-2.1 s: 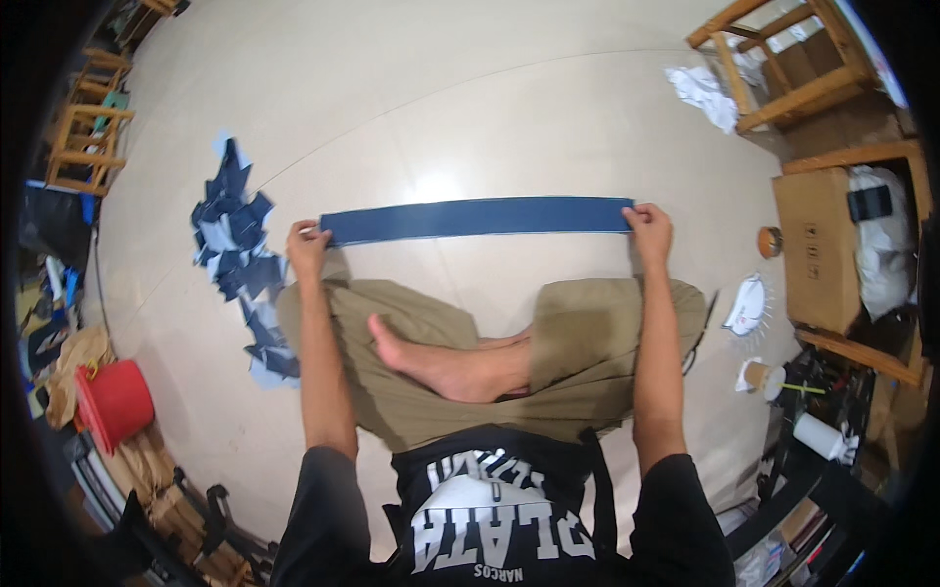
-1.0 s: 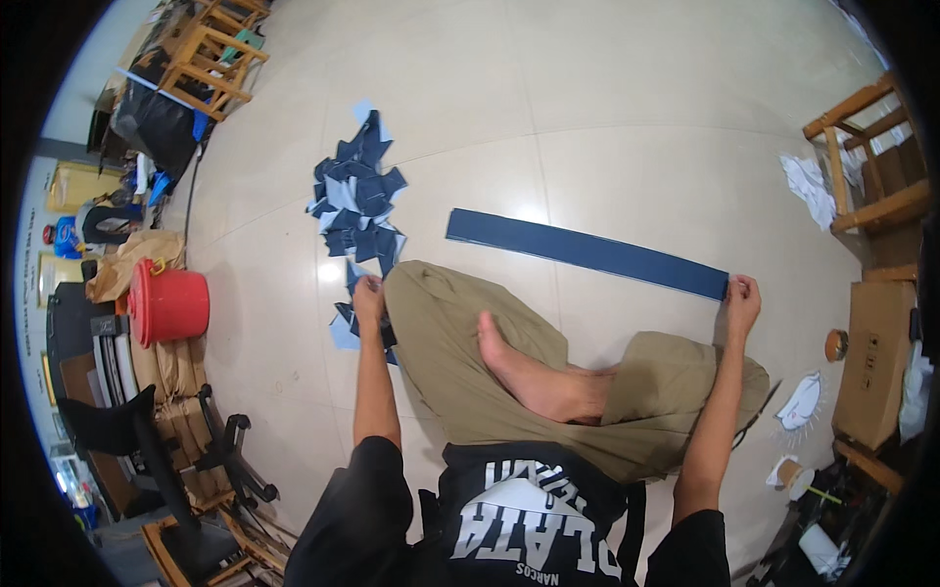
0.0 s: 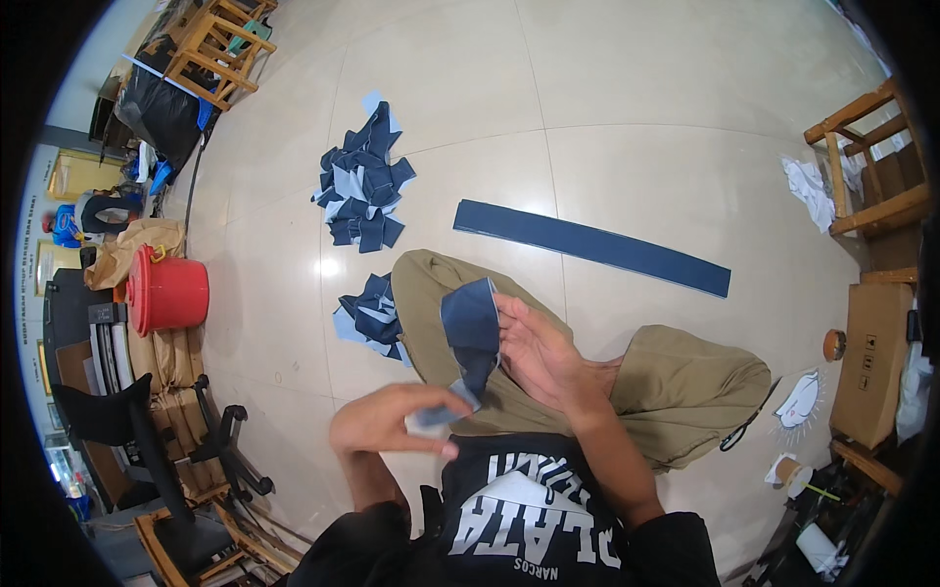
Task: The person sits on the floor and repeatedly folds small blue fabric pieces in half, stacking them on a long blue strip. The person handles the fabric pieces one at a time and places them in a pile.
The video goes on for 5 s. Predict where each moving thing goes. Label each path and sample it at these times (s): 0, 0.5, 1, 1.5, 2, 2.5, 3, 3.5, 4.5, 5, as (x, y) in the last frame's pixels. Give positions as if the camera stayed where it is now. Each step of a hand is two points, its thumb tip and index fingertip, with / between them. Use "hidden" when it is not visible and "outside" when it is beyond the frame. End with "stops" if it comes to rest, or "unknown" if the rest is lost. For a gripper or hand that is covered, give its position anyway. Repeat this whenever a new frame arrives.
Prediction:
blue fabric strip: (472, 326) (528, 331) (615, 344) (609, 234) (601, 240) stops
blue fabric strip: hidden hidden hidden hidden hidden hidden hidden hidden (362, 256) (467, 357)
left hand: (451, 458)/(461, 416) (524, 361)/(538, 365) (478, 407)/(487, 396) (482, 213)/(474, 201) (466, 218)/(458, 208) (459, 220)/(448, 207) (457, 221)/(445, 209) (460, 219)/(450, 208) (346, 237)/(340, 241) (449, 447)/(455, 437)
right hand: (519, 303)/(476, 296) (585, 325)/(529, 320) (760, 291)/(745, 263) (728, 270)/(729, 271) (721, 273)/(722, 276) (717, 280)/(723, 279) (717, 281)/(724, 280) (725, 284)/(731, 282) (695, 277)/(695, 275) (488, 345)/(483, 364)

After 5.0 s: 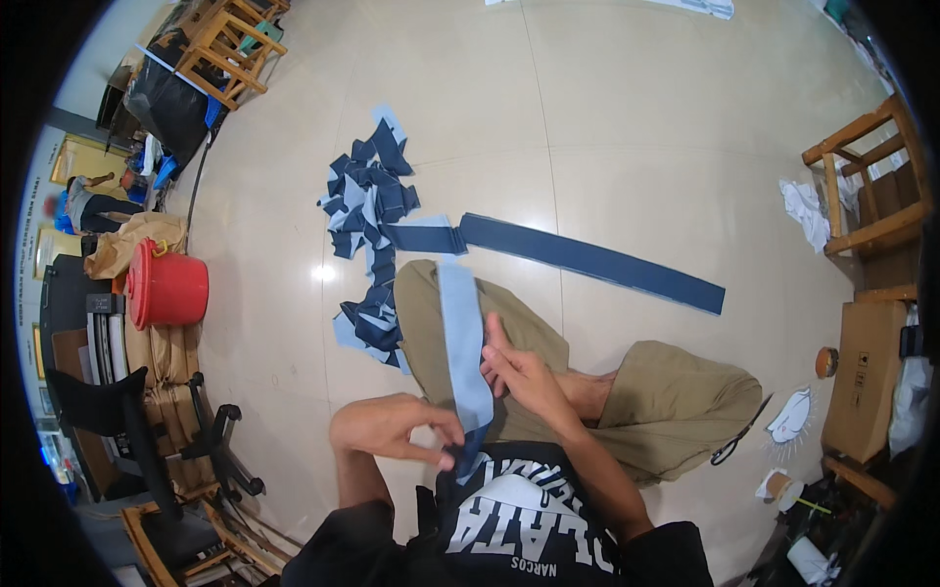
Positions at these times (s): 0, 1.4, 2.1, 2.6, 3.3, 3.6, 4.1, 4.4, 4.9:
blue fabric strip: (467, 367) (536, 382) (588, 367) (600, 409) (562, 389) (608, 384) (603, 264) (596, 261) (595, 259)
left hand: (447, 452)/(453, 443) (459, 266)/(464, 284) (567, 395)/(568, 355) (511, 457)/(518, 459) (561, 406)/(571, 399) (493, 429)/(508, 412) (482, 235)/(475, 226) (478, 233)/(472, 216) (465, 228)/(458, 213)
right hand: (488, 356)/(482, 374) (550, 362)/(515, 352) (575, 358)/(589, 309) (669, 315)/(663, 322) (595, 367)/(562, 350) (726, 338)/(710, 307) (722, 290)/(723, 296) (715, 293)/(718, 293) (717, 297)/(722, 289)

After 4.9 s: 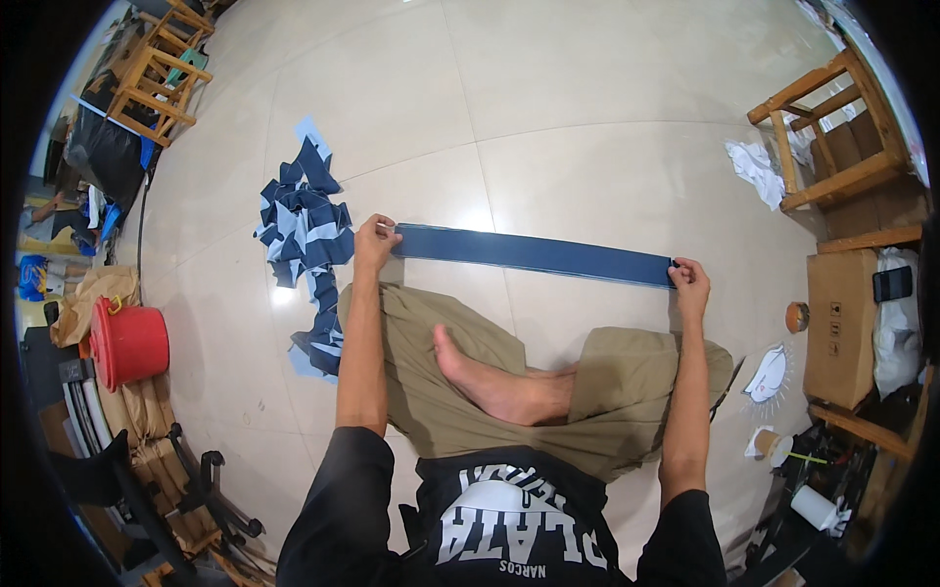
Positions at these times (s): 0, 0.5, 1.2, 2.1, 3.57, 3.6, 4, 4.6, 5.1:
blue fabric strip: hidden hidden (328, 257) (265, 406) (506, 279) (504, 280) (507, 272) (543, 266) (543, 252)
left hand: (401, 239)/(392, 224) (390, 237)/(383, 227) (339, 255)/(320, 255) (264, 425)/(253, 395) (378, 232)/(388, 226) (383, 234)/(392, 228) (369, 227)/(378, 220) (401, 228)/(397, 228) (402, 235)/(395, 229)
right hand: (672, 270)/(676, 261) (674, 269)/(680, 263) (685, 269)/(689, 262) (338, 432)/(317, 366) (652, 315)/(646, 325) (655, 307)/(649, 319) (620, 290)/(635, 297) (675, 275)/(685, 262) (674, 273)/(684, 258)

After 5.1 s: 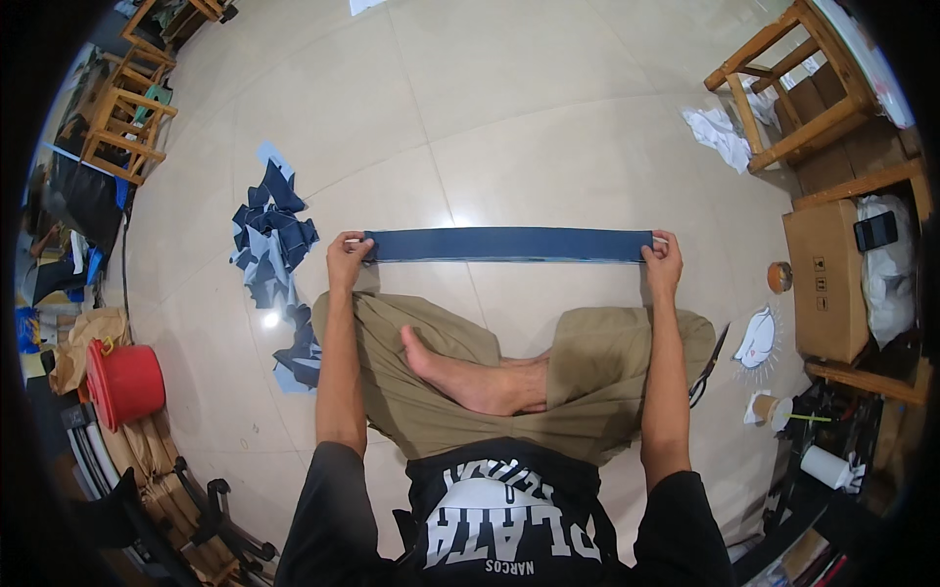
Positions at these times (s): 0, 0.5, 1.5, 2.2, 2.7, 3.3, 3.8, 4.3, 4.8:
blue fabric strip: hidden hidden hidden (293, 310) (432, 333) (515, 339) (494, 363) (551, 343) (532, 264)
left hand: (371, 241)/(364, 236) (367, 250)/(358, 239) (306, 273)/(305, 267) (263, 340)/(254, 335) (400, 388)/(373, 338) (502, 402)/(487, 328) (499, 353)/(523, 340) (458, 436)/(471, 427) (377, 300)/(379, 298)
right hand: (646, 249)/(655, 233) (648, 250)/(658, 235) (658, 250)/(664, 242) (537, 303)/(538, 291) (475, 273)/(432, 262) (584, 277)/(552, 231) (537, 324)/(493, 353) (678, 259)/(663, 229) (704, 232)/(698, 221)

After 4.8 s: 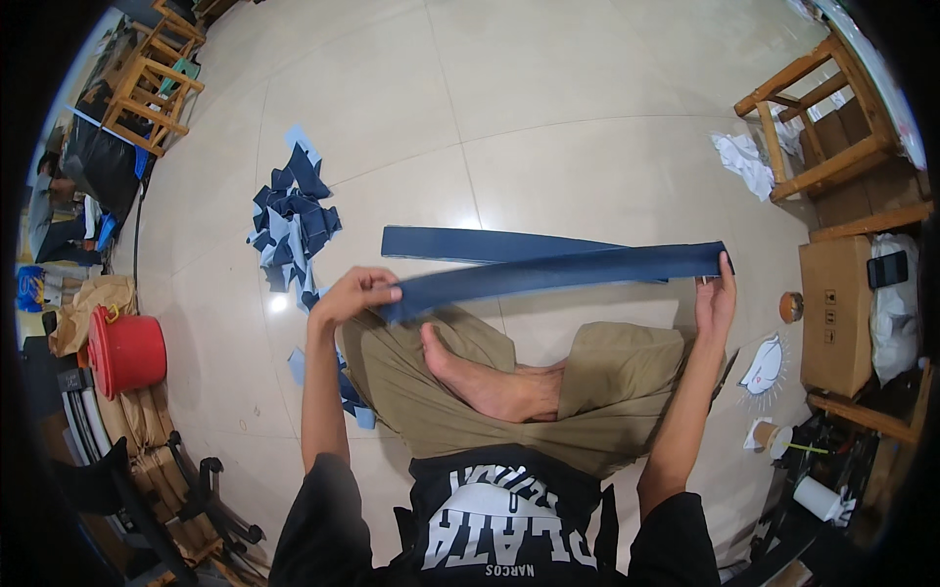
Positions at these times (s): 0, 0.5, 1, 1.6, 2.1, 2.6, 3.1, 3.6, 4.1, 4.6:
blue fabric strip: (555, 273) (540, 251) (525, 249) stops
blue fabric strip: hidden hidden hidden hidden hidden hidden (319, 323) (389, 343) (487, 372) (462, 407)
left hand: (399, 295)/(399, 293) (403, 247)/(397, 232) (385, 245)/(373, 232) (385, 242)/(375, 231) (403, 256)/(392, 232) (364, 235)/(355, 225) (320, 321)/(315, 324) (355, 372)/(355, 351) (468, 438)/(469, 400) outside
right hand: (725, 257)/(719, 245) (663, 260)/(665, 258) (657, 263)/(664, 258) (663, 266)/(670, 258) (666, 263)/(671, 258) (684, 267)/(687, 262) (673, 263)/(674, 261) (497, 334)/(486, 340) (572, 285)/(537, 267) (524, 311)/(504, 310)

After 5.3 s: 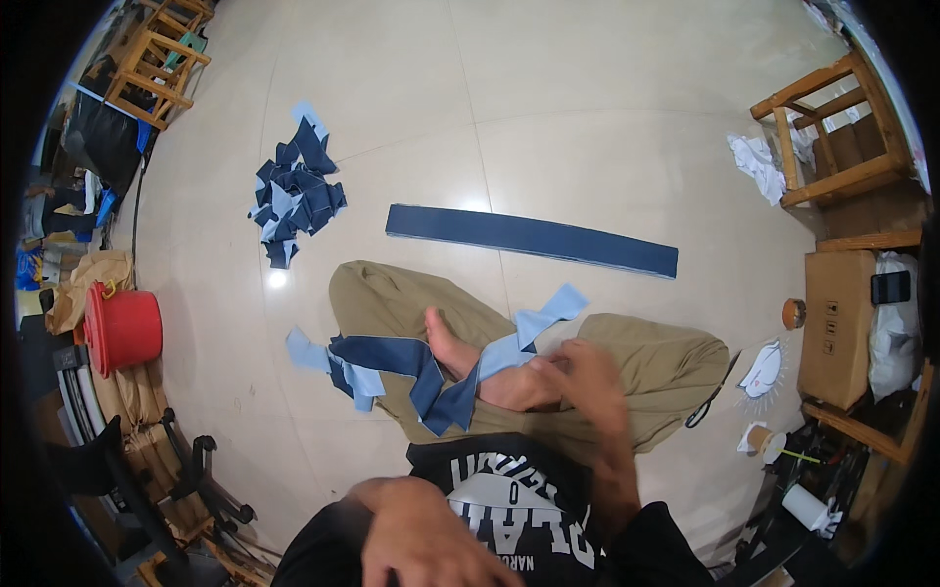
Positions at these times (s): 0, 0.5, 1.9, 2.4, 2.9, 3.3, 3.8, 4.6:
left hand: outside outside (366, 574)/(410, 559) (377, 522)/(404, 512) (405, 508)/(384, 478) (417, 504)/(393, 480) (427, 502)/(403, 480) outside
right hand: (537, 373)/(555, 364) outside (613, 548)/(599, 538) (587, 533)/(599, 513) (623, 483)/(633, 481) (593, 486)/(606, 487) (598, 479)/(608, 484) (656, 428)/(654, 404)

